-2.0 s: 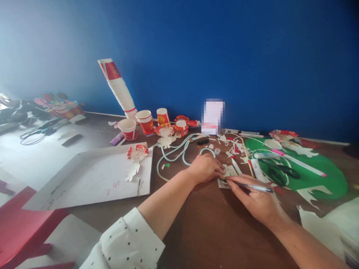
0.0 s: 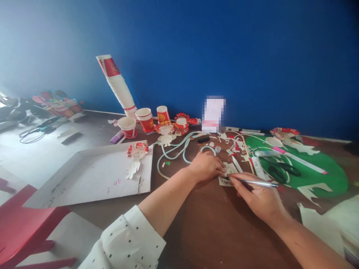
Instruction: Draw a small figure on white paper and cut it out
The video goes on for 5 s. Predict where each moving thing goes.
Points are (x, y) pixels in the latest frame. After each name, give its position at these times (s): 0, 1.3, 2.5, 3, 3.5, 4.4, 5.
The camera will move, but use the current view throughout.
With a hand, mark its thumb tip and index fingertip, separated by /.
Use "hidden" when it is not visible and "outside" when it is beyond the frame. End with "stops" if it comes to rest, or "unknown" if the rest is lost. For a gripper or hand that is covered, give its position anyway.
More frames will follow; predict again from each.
silver pen: (256, 182) (259, 183) (259, 185) (260, 185) (260, 186) (273, 176) (264, 172)
left hand: (225, 174)/(224, 172) (224, 175)/(224, 172) (224, 174)/(225, 173) (224, 174)/(225, 173) (224, 174)/(224, 173) (224, 163)/(223, 161) (221, 168)/(221, 151)
right hand: (233, 179)/(228, 176) (237, 178)/(233, 179) (236, 181)/(232, 181) (236, 181)/(232, 182) (237, 181)/(233, 181) (268, 169)/(264, 155) (262, 170)/(257, 156)

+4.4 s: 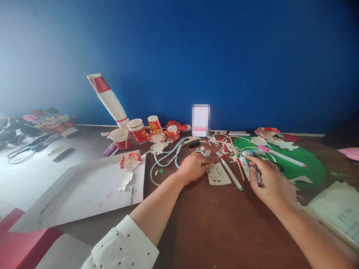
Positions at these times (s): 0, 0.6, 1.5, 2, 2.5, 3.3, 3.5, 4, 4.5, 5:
silver pen: (258, 174) (249, 171) (232, 172) (235, 180) hidden hidden hidden hidden hidden hidden
small white paper piece: (219, 176) (218, 180) (213, 180) (213, 180) (213, 181) (212, 153) (208, 147) (211, 140) (203, 137) (207, 131)
white paper figure template: (215, 172) (215, 172) (212, 159) (202, 156) (207, 163) stops
black-handled scissors: (275, 165) (275, 165) (275, 165) (275, 165) (275, 165) (262, 167) (261, 164) (264, 136) (232, 144) (222, 153)
left hand: (214, 165)/(213, 164) (211, 171)/(211, 154) (207, 156)/(206, 151) (196, 153)/(197, 151) (215, 176)/(204, 169) (208, 151)/(201, 155) (207, 149)/(202, 150) (209, 139)/(206, 142) (202, 135)/(200, 138) (209, 135)/(205, 141)
right hand: (253, 168)/(248, 155) (247, 169)/(242, 156) (228, 178)/(228, 162) (229, 179)/(226, 166) (229, 179)/(224, 170) (266, 165)/(261, 160) (272, 165)/(260, 162) (266, 138)/(257, 132) (232, 146)/(225, 142) (217, 154)/(215, 153)

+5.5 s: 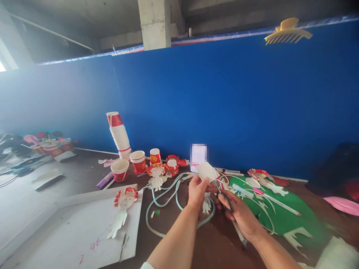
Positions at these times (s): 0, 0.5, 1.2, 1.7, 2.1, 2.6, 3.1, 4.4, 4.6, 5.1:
left hand: (210, 177)/(209, 178) (210, 176)/(208, 178) (213, 184)/(212, 177) (205, 173)/(209, 178) (211, 178)/(209, 181) stops

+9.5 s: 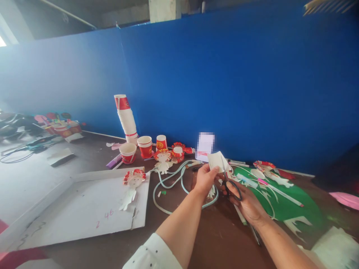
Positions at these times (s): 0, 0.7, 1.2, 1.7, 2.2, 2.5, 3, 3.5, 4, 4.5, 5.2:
small white paper piece: (219, 162) (219, 163) (220, 163) (218, 165) (219, 166) (219, 166) (219, 166) (221, 167) (223, 168) (226, 169) (227, 170)
black-handled scissors: (228, 182) (229, 181) (229, 180) (230, 180) (229, 181) (229, 181) (230, 181) (233, 180) (234, 180) (235, 182) (236, 182)
left hand: (221, 166)/(220, 169) (222, 167)/(221, 170) (222, 168)/(221, 170) (226, 171)/(224, 174) (220, 164)/(219, 167) (219, 165)/(219, 167) (219, 164)/(218, 169) (224, 169)/(222, 172) (227, 170)/(223, 173) (230, 172)/(225, 177) (234, 174)/(230, 181)
right hand: (226, 183)/(221, 180) (226, 183)/(221, 177) (226, 182)/(221, 178) (228, 181)/(224, 182) (228, 182)/(226, 187) (228, 182)/(227, 188) (228, 183)/(226, 188) (231, 180)/(229, 184) (234, 179)/(232, 184) stops

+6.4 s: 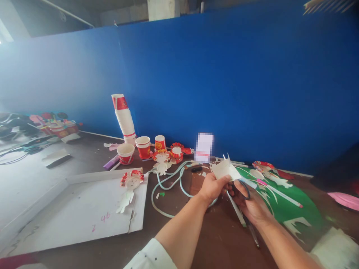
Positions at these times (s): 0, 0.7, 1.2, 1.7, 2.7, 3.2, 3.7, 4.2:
small white paper piece: (226, 170) (225, 169) (224, 169) (223, 169) (223, 168) (218, 165) (212, 164) (219, 162)
left hand: (232, 175)/(229, 182) (230, 175)/(226, 179) (228, 174)/(225, 178) (228, 174)/(225, 177) (227, 174)/(224, 175) (225, 171)/(220, 167) (220, 169)/(216, 166) (220, 169)/(216, 170)
right hand: (234, 180)/(233, 184) (233, 181)/(232, 185) (232, 182)/(231, 186) (232, 181)/(230, 185) (229, 181)/(227, 184) (232, 179)/(229, 176) (232, 178)/(225, 175) (229, 179)/(223, 178)

